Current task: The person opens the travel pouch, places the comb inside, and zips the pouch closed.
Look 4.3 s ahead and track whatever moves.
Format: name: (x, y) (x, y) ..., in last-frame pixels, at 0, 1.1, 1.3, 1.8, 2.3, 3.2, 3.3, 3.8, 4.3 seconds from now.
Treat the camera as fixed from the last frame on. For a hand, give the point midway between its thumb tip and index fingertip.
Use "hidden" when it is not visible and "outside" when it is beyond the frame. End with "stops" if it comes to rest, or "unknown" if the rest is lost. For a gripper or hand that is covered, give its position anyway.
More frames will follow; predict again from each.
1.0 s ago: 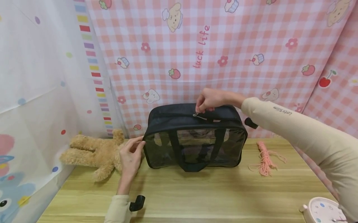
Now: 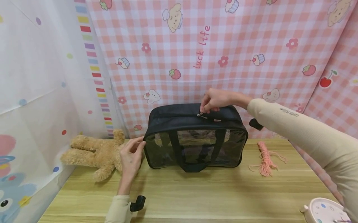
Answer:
right hand: (199, 111) (204, 111) (209, 110) (213, 110) (217, 109) (226, 110) (227, 111) (233, 111) (238, 113)

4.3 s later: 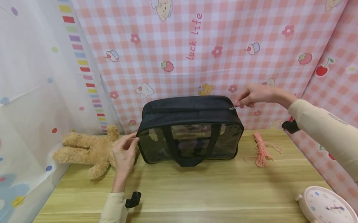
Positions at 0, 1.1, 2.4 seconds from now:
right hand: (233, 106) (237, 109) (244, 122)

